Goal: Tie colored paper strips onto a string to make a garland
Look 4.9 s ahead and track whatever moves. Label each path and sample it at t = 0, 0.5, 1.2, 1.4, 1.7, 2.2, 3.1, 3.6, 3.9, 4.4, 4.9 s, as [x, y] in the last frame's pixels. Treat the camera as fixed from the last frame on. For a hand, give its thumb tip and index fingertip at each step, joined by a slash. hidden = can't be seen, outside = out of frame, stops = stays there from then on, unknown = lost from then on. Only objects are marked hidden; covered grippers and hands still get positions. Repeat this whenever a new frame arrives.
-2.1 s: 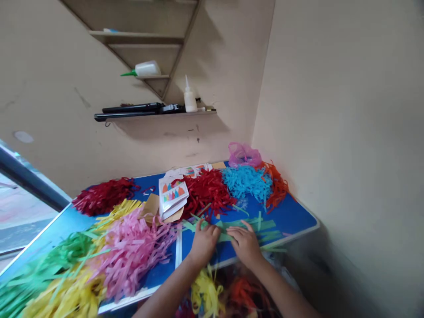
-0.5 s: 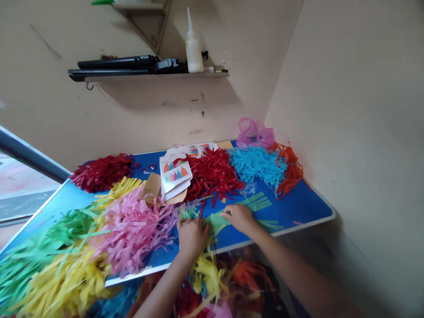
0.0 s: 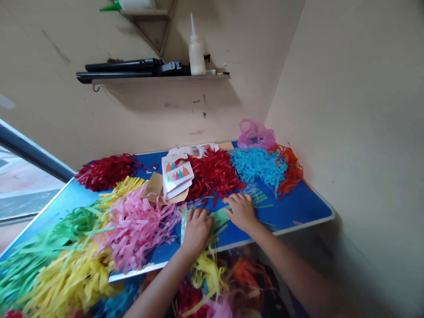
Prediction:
green fringed paper tassel: [219, 218] [219, 215] [216, 213] [218, 213] [216, 210] [216, 212] [215, 210] [215, 212] [215, 212] [216, 210] [244, 279]
left hand: [208, 222]/[211, 219] [209, 225]/[213, 225] [206, 215]/[203, 219] [204, 216]/[210, 216] [213, 214]/[212, 215] [205, 216]/[205, 218] [209, 211]/[210, 214] [205, 216]/[209, 218] [204, 212]/[203, 215] [212, 212]/[215, 214] [217, 267]/[230, 261]
right hand: [225, 212]/[224, 209] [229, 217]/[226, 213] [222, 206]/[225, 205] [223, 210]/[224, 206] [221, 208]/[222, 210] [228, 208]/[229, 208] [222, 208]/[224, 209] [223, 208]/[224, 211] [227, 205]/[227, 207] [222, 208]/[222, 210] [226, 262]/[226, 267]

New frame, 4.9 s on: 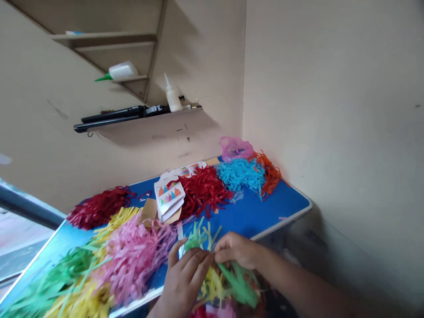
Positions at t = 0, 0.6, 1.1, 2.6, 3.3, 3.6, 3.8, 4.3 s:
green fringed paper tassel: [229, 269] [224, 312] [206, 300] outside outside [215, 316] [217, 316] [220, 314]
left hand: [205, 263]/[216, 257] [216, 289]/[221, 278] [194, 277]/[198, 279] [203, 293]/[208, 292] [208, 304]/[209, 306] [207, 305]/[213, 308] [208, 305]/[214, 309] [210, 305]/[216, 308]
right hand: [212, 258]/[216, 266] [211, 276]/[214, 274] [239, 194]/[240, 192] [208, 285]/[206, 284] [212, 298]/[218, 299] [214, 296]/[215, 301] [216, 296]/[217, 301] [220, 297]/[216, 304]

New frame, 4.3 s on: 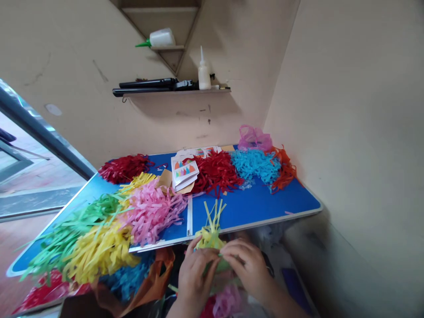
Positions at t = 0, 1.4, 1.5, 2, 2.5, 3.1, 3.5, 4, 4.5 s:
green fringed paper tassel: [222, 265] [220, 264] [220, 264] [218, 273] [213, 283] [212, 292] [191, 295] [159, 271] [177, 261]
multicolored paper tassel garland: [223, 300] [223, 300] [223, 300] [223, 300] [223, 300] [223, 300] [223, 300] outside [204, 316]
white string: hidden [246, 256] [245, 256] [262, 239] [235, 275] [228, 268] [222, 262] [227, 261] [223, 258]
right hand: [224, 253]/[220, 257] [261, 254]/[257, 259] [255, 257]/[253, 255] [310, 224]/[306, 226] [227, 242]/[227, 252] [214, 257]/[215, 253] [265, 230]/[273, 250] [254, 232]/[250, 235] [227, 243]/[231, 251]

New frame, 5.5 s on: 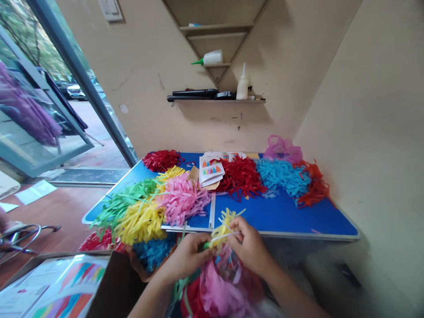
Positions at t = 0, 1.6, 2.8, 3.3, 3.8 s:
green fringed paper tassel: [199, 256] [195, 226] [200, 236] [192, 238] [200, 242]
multicolored paper tassel garland: [220, 284] [204, 257] [214, 269] [219, 280] [219, 280]
white string: [224, 236] [211, 226] [217, 234] [216, 239] [216, 235]
left hand: [218, 248]/[216, 255] [203, 226]/[209, 223] [211, 234]/[212, 240] [212, 252]/[213, 254] [212, 246]/[217, 247]
right hand: [230, 236]/[226, 231] [217, 241]/[216, 244] [220, 249]/[215, 246] [225, 255]/[225, 253] [231, 245]/[228, 241]

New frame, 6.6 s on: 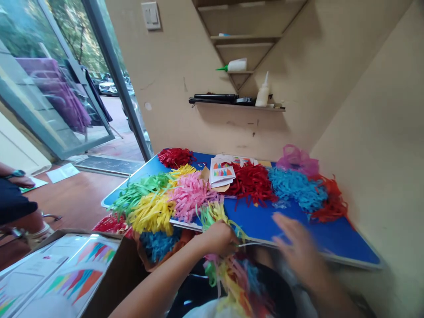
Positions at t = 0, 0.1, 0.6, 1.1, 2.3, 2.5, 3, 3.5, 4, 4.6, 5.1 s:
green fringed paper tassel: [212, 217] [214, 215] [255, 221] [249, 250] [204, 291] [209, 290] [227, 277] [283, 295] [292, 309] [282, 260] [261, 242]
multicolored paper tassel garland: [232, 274] [234, 271] [256, 259] [220, 251] [169, 283] [176, 280] [187, 274] [244, 273] [262, 280] [254, 251] [217, 247]
white string: [250, 245] [246, 249] [225, 273] [171, 248] [126, 271] [137, 274] [160, 255] [219, 237] [230, 250] [233, 212] [245, 261]
left hand: [237, 250]/[238, 251] [244, 246]/[246, 242] [218, 290]/[220, 281] [150, 237]/[151, 235] [105, 260]/[104, 279] [107, 259]/[106, 278] [131, 239]/[135, 257] [219, 223]/[215, 233] [230, 248]/[215, 258] [235, 222]/[231, 225] [253, 284]/[258, 285]
right hand: [278, 233]/[273, 220] [250, 242]/[248, 236] [277, 226]/[281, 238] [245, 232]/[245, 239] [207, 260]/[208, 259] [207, 258]/[206, 261] [224, 256]/[222, 259] [284, 273]/[275, 273] [300, 285]/[293, 287] [275, 230]/[272, 235] [242, 245]/[240, 251]

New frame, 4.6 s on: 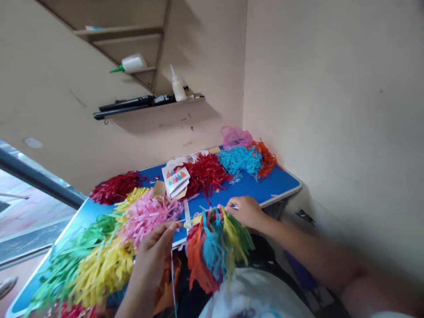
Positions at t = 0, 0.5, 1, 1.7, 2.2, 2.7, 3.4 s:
green fringed paper tassel: [240, 234] [220, 232] [204, 241] [110, 317] hidden hidden hidden
multicolored paper tassel garland: [213, 246] [183, 265] [192, 278] [157, 299] [142, 313] outside [182, 311]
white string: [184, 222] [213, 258] [226, 278] [194, 248] [203, 227] [221, 237] [266, 194]
left hand: [180, 235]/[183, 237] [225, 273]/[232, 268] [208, 257]/[205, 240] [126, 262]/[132, 258] unknown
right hand: [228, 213]/[228, 218] [202, 248]/[206, 252] [202, 252]/[207, 251] [225, 242]/[230, 248] [272, 175]/[285, 190] [245, 186]/[241, 182] [186, 263]/[186, 258]

